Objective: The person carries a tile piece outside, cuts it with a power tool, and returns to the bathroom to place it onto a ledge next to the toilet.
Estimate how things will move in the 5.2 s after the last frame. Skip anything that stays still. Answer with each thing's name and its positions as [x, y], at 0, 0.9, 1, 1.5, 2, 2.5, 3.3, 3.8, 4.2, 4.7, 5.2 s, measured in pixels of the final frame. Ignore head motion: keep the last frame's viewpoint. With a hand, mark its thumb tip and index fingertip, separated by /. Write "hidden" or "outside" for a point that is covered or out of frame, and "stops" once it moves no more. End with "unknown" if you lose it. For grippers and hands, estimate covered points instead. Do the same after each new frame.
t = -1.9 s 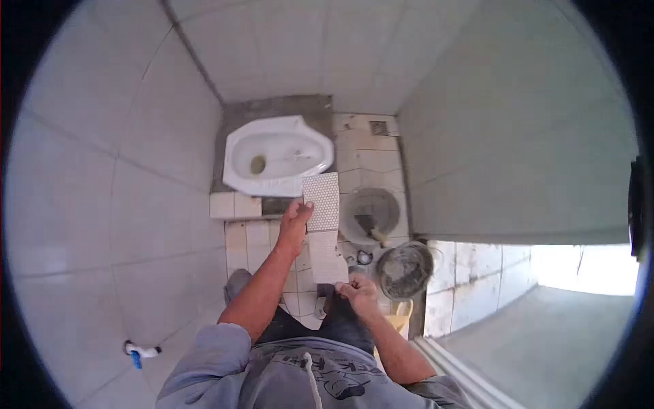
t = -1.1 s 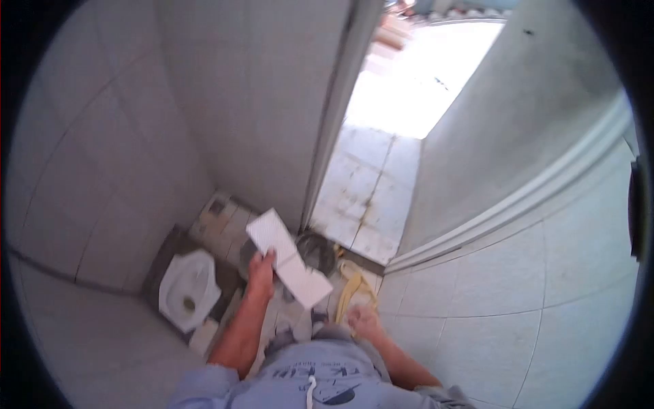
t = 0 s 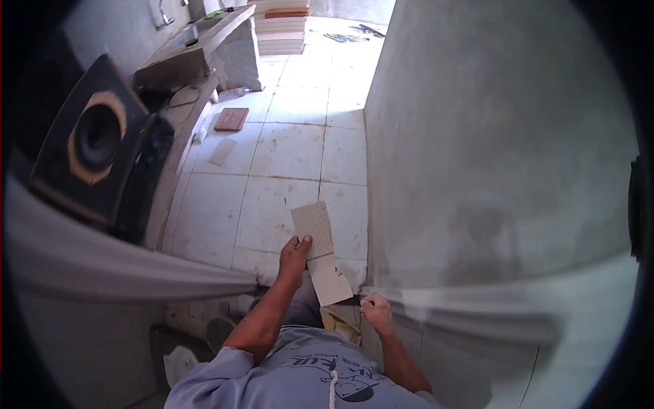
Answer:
notched beige tile piece: [320, 255] [325, 46] [326, 32] [344, 11] [378, 9] [416, 16] [483, 41] [513, 60] [528, 73] [545, 91] [555, 107]
left hand: [308, 236]/[313, 240] [317, 38]/[319, 44] [318, 24]/[320, 30] [343, 6]/[344, 9] [379, 4]/[380, 8] [418, 13]/[418, 16] [484, 39]/[483, 41] [514, 59]/[514, 61] [528, 71]/[528, 72] [545, 89]/[544, 90] [554, 105]/[554, 106]
right hand: [364, 304]/[363, 304] [367, 98]/[369, 101] [362, 66]/[364, 69] [364, 38]/[366, 40] [387, 27]/[387, 29] [424, 43]/[425, 46] [491, 61]/[491, 63] [495, 81]/[496, 83] [533, 89]/[532, 89] [539, 100]/[538, 100] [556, 119]/[555, 120]

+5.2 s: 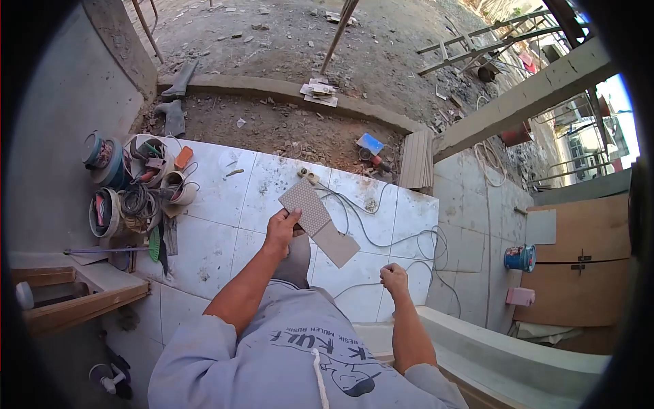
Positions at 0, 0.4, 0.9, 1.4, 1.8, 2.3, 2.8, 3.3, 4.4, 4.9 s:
notched beige tile piece: [320, 225] [359, 162] [375, 154] [351, 174] [344, 175] [342, 177] [342, 176] stops
left hand: [299, 207]/[304, 210] [344, 147]/[347, 152] [366, 150]/[367, 154] [343, 174]/[345, 177] [335, 175]/[337, 178] [334, 176]/[336, 181] [336, 174]/[339, 181] [360, 169]/[362, 176] [393, 157]/[383, 154] [384, 160]/[375, 154]
right hand: [383, 270]/[383, 271] [393, 188]/[392, 194] [400, 158]/[402, 160] [368, 170]/[370, 171] [361, 173]/[364, 174] [365, 175]/[366, 176] [375, 162]/[379, 158] [372, 158]/[375, 160] [379, 148]/[377, 148] [376, 145]/[368, 149]

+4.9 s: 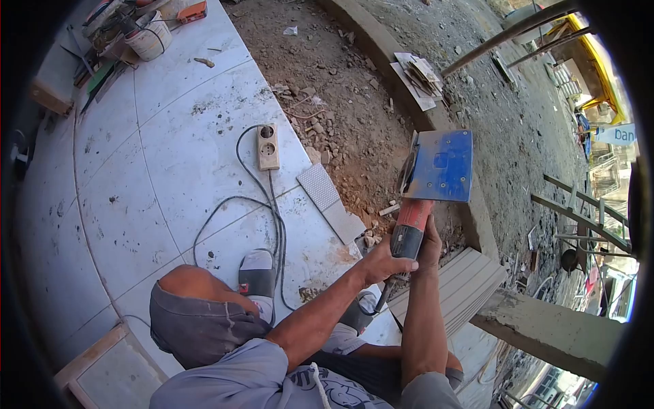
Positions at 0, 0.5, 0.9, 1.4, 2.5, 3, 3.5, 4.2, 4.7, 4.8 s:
angle grinder with blue guard plate: [422, 196] [431, 207] [431, 216] [409, 204] [350, 151] stops
left hand: [416, 264]/[412, 230] [410, 273]/[409, 238] [404, 273]/[402, 239] [393, 264]/[375, 238] [326, 208]/[307, 181] [327, 208]/[306, 181] unknown
right hand: [434, 214]/[409, 206] [438, 223]/[416, 208] [434, 227]/[414, 215] [394, 208]/[395, 207] [348, 174]/[356, 162] stops

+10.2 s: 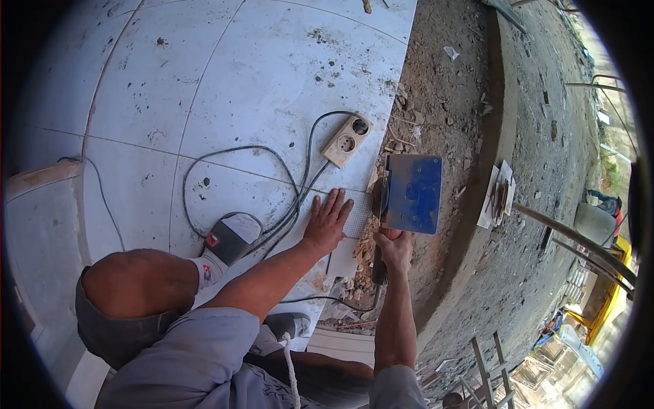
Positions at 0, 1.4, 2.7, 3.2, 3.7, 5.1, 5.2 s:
angle grinder with blue guard plate: [395, 215] [397, 215] [395, 218] [394, 221] [393, 226] stops
right hand: [378, 236]/[401, 225] [377, 236]/[403, 225] [375, 239]/[397, 232] [374, 242]/[398, 233] [373, 247]/[396, 238] stops

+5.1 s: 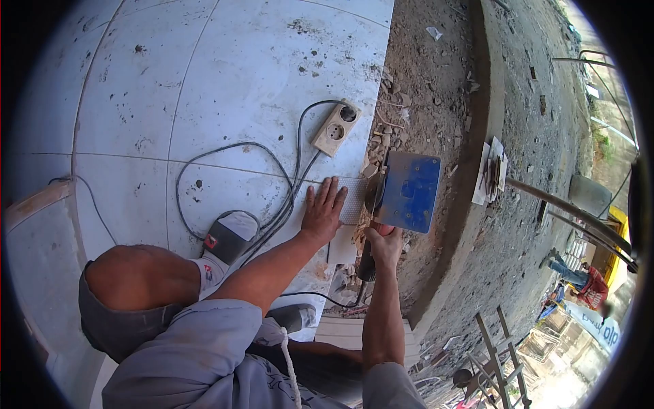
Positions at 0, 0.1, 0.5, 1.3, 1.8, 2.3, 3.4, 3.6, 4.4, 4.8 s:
angle grinder with blue guard plate: [389, 212] [389, 211] [388, 213] [387, 217] [387, 223] [387, 223] [384, 228] stops
right hand: [369, 232]/[393, 223] [369, 232]/[393, 223] [369, 234]/[391, 224] [367, 237]/[390, 229] [366, 243]/[388, 235] [366, 242]/[390, 233] [364, 249]/[385, 240] stops

